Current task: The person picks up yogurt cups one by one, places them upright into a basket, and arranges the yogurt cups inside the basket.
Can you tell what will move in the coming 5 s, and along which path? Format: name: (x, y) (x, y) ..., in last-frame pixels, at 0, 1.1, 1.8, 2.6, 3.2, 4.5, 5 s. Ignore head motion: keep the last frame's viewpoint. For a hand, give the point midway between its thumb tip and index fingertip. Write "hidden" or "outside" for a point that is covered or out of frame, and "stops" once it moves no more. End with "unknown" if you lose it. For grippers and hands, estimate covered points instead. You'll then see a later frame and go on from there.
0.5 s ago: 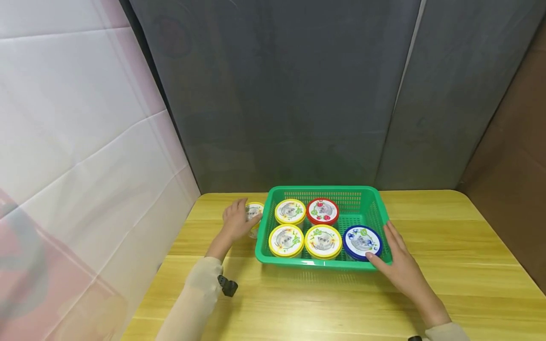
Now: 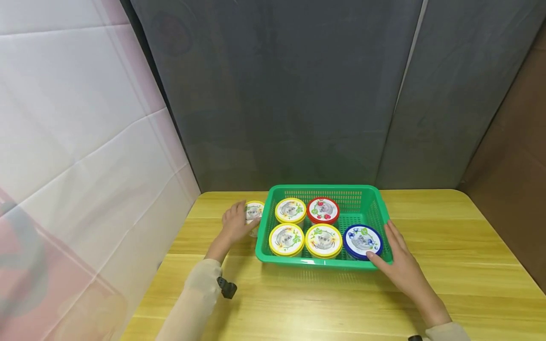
yogurt cup with yellow-rimmed lid: (254, 216) (254, 216) (249, 213) (248, 205) (248, 196) (273, 182) (285, 182)
left hand: (241, 209) (242, 211) (238, 206) (235, 198) (237, 189) (261, 175) (273, 175)

